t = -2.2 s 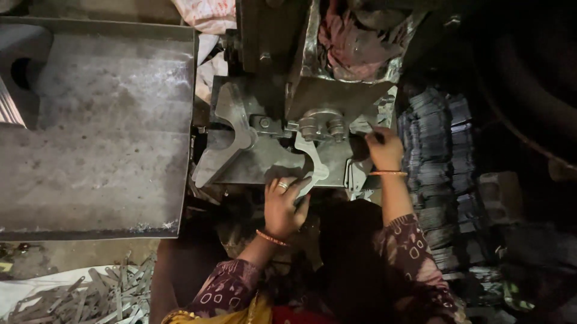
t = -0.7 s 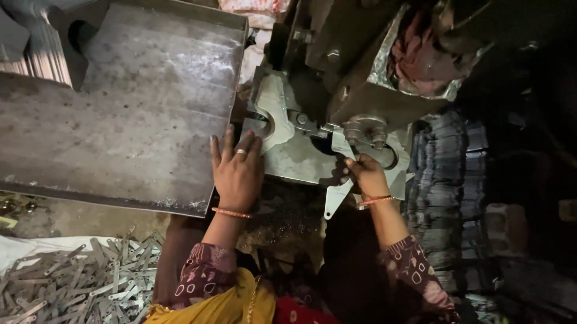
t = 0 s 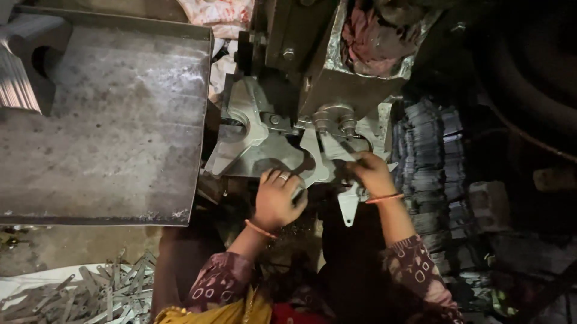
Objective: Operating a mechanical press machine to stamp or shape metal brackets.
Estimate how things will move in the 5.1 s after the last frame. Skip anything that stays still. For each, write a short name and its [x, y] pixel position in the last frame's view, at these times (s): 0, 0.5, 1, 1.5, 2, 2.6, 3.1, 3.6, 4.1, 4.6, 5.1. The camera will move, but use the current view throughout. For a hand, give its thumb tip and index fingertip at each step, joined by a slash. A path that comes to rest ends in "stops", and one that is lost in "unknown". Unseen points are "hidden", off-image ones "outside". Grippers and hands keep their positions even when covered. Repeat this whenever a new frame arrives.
curved metal bracket: [355, 173] [379, 162] [376, 151] [376, 151] [376, 151] [376, 151] hidden hidden hidden hidden hidden
curved metal bracket: [320, 167] [321, 168] [321, 167] [322, 187] [321, 167] [342, 174] [377, 158] [373, 150] stops
curved metal bracket: [255, 131] [255, 131] [255, 131] [255, 131] [252, 132] [318, 171] [324, 167] [323, 166] [321, 179] [317, 166] [320, 165]
curved metal bracket: hidden hidden hidden hidden hidden [253, 133] [253, 133] [253, 133] [253, 133] [253, 133] [257, 144]
left hand: [306, 194]/[300, 184] [311, 192]/[306, 186] [312, 191]/[307, 185] [261, 166]/[248, 139] [232, 165]/[226, 141] [297, 203]/[296, 184] [309, 198]/[308, 185] [310, 197]/[310, 183] [263, 169]/[243, 139] [232, 160]/[223, 139] [245, 175]/[235, 158]
right hand: [350, 165]/[352, 159] [371, 144]/[376, 139] [354, 156]/[351, 138] [320, 178]/[316, 172] [316, 155]/[316, 158] [336, 166]/[336, 154] [372, 141]/[377, 130] [337, 175]/[328, 157] [320, 174]/[317, 175] [314, 154]/[313, 157] [316, 152]/[316, 153]

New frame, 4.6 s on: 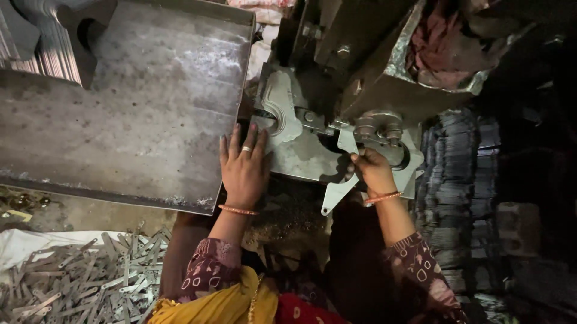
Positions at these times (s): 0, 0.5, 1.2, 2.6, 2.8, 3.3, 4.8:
curved metal bracket: [353, 168] [357, 167] [406, 179] [415, 158] [415, 158] [415, 158] hidden
curved metal bracket: [289, 126] [297, 139] [359, 171] [366, 188] [360, 178] [357, 169] [416, 169]
curved metal bracket: hidden hidden [290, 125] [290, 125] [290, 125] [292, 129] [364, 177]
left hand: [269, 153]/[262, 129] [284, 172]/[276, 153] [344, 203]/[338, 189] [284, 159]/[267, 131] [271, 156]/[260, 130] [275, 158]/[270, 139] [357, 206]/[348, 194]
right hand: [352, 155]/[351, 158] [354, 153]/[353, 153] [400, 170]/[404, 156] [367, 180]/[360, 182] [359, 165]/[354, 168] [356, 155]/[353, 158] [413, 150]/[420, 143]

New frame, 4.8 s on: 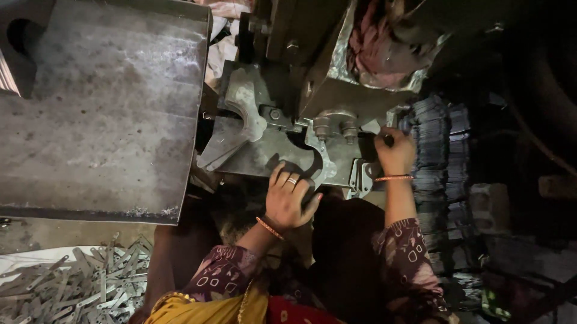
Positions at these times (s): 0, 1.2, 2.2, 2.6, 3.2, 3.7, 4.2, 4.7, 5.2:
curved metal bracket: [383, 155] [376, 142] [376, 142] hidden hidden hidden hidden hidden hidden
curved metal bracket: [325, 166] [322, 157] [321, 162] [386, 154] [378, 142] [378, 142] [378, 142] [378, 142] hidden
curved metal bracket: [253, 124] [253, 124] [309, 169] [322, 162] [322, 161] [304, 172] [317, 160] [319, 157] [374, 162]
curved metal bracket: hidden hidden [250, 118] [250, 118] [250, 118] [250, 118] [245, 116] [275, 148] [314, 163]
left hand: [320, 195]/[311, 184] [226, 148]/[220, 128] [285, 199]/[278, 179] [308, 189]/[301, 176] [311, 188]/[304, 176] [291, 188]/[292, 168] [225, 149]/[218, 124] [243, 179]/[239, 154] [298, 190]/[293, 183]
right hand: [378, 136]/[384, 129] [315, 148]/[314, 147] [317, 155]/[322, 142] [380, 150]/[384, 135] [369, 139]/[386, 120] [316, 184]/[307, 173] [313, 146]/[314, 144] [313, 148]/[318, 145] [369, 153]/[372, 137]

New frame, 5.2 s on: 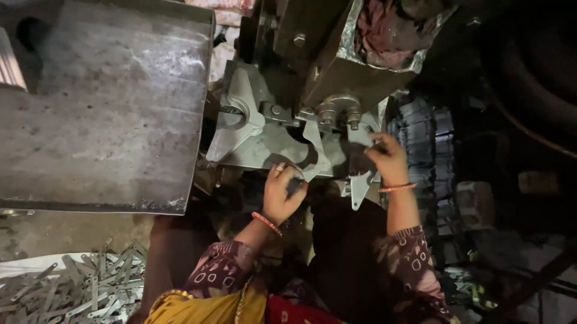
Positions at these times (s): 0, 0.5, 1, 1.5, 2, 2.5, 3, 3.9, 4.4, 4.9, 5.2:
curved metal bracket: [372, 160] [383, 152] [379, 137] [379, 137] [379, 137] [379, 137] hidden hidden hidden hidden hidden
curved metal bracket: [320, 158] [329, 157] [321, 159] [327, 160] [325, 154] [325, 157] [379, 160] [381, 137] stops
curved metal bracket: [253, 119] [253, 119] [253, 119] [253, 119] [258, 126] [302, 166] [324, 158] [331, 154] [326, 171] [323, 152] [323, 152]
curved metal bracket: hidden hidden hidden hidden hidden [255, 117] [255, 117] [255, 117] [255, 117] [255, 116] [274, 135]
left hand: [305, 185]/[300, 178] [311, 182]/[309, 178] [308, 186]/[305, 175] [232, 142]/[223, 119] [244, 153]/[229, 131] [271, 181]/[271, 168] [308, 182]/[302, 176] [317, 176]/[314, 170] [248, 141]/[237, 118] [233, 144]/[228, 121] [249, 164]/[240, 137]
right hand: [367, 152]/[370, 137] [380, 131]/[384, 121] [325, 178]/[315, 165] [325, 149]/[324, 148] [320, 142]/[320, 143] [321, 145]/[319, 142] [373, 152]/[374, 140] [339, 172]/[334, 144] [320, 158]/[316, 152] [317, 142]/[318, 137] [315, 144]/[318, 135]

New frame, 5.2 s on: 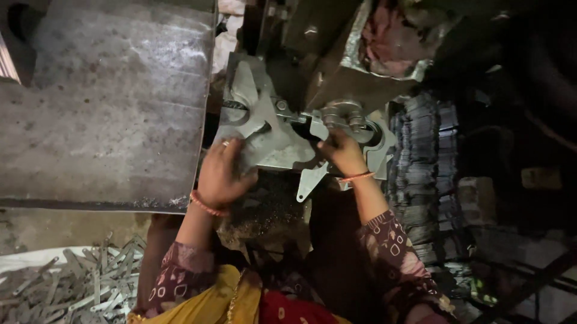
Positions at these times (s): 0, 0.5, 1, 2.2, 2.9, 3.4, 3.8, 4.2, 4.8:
curved metal bracket: [328, 155] [378, 166] [390, 149] [392, 135] [392, 135] [392, 135] hidden hidden hidden
curved metal bracket: [279, 137] [333, 160] [333, 159] [331, 159] [342, 164] [415, 147] [402, 139] [396, 146] [394, 134]
curved metal bracket: [256, 108] [256, 108] [256, 108] [257, 115] [316, 165] [332, 156] stops
left hand: [252, 170]/[243, 142] [315, 193]/[309, 173] [318, 192]/[313, 172] [237, 145]/[231, 124] [285, 196]/[294, 171] [319, 196]/[311, 171] [315, 186]/[316, 167] stops
right hand: [320, 146]/[324, 136] [372, 156]/[379, 138] [376, 138]/[390, 120] [328, 145]/[325, 146] [339, 152]/[332, 152] [413, 154]/[414, 145] [405, 143]/[405, 134] [397, 150]/[389, 139] [370, 155]/[369, 134]

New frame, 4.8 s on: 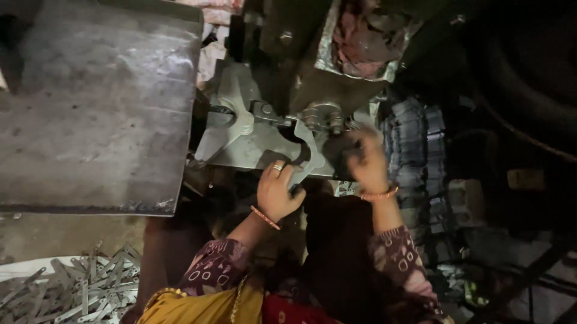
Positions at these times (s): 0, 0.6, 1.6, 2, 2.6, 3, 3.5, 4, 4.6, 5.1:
curved metal bracket: [315, 157] [319, 176] [319, 156] [325, 162] [401, 141] [384, 141] [372, 143] [377, 132] stops
curved metal bracket: [243, 121] [243, 121] [280, 144] [300, 161] [320, 156] [320, 152] [321, 153] [325, 152] [316, 169] [313, 164]
left hand: [301, 188]/[297, 170] [257, 152]/[249, 135] [247, 175]/[251, 163] [277, 186]/[279, 172] [308, 183]/[301, 171] [309, 180]/[304, 170] [308, 178]/[305, 170] [318, 180]/[310, 168] [225, 143]/[214, 122] [228, 143]/[219, 123]
right hand: [354, 155]/[352, 135] [323, 175]/[320, 174] [322, 149]/[318, 146] [329, 157]/[327, 154] [411, 142]/[410, 137] [385, 137]/[393, 127] [378, 128]/[382, 121] [325, 173]/[321, 150] [315, 162]/[314, 155] [309, 152]/[308, 148]

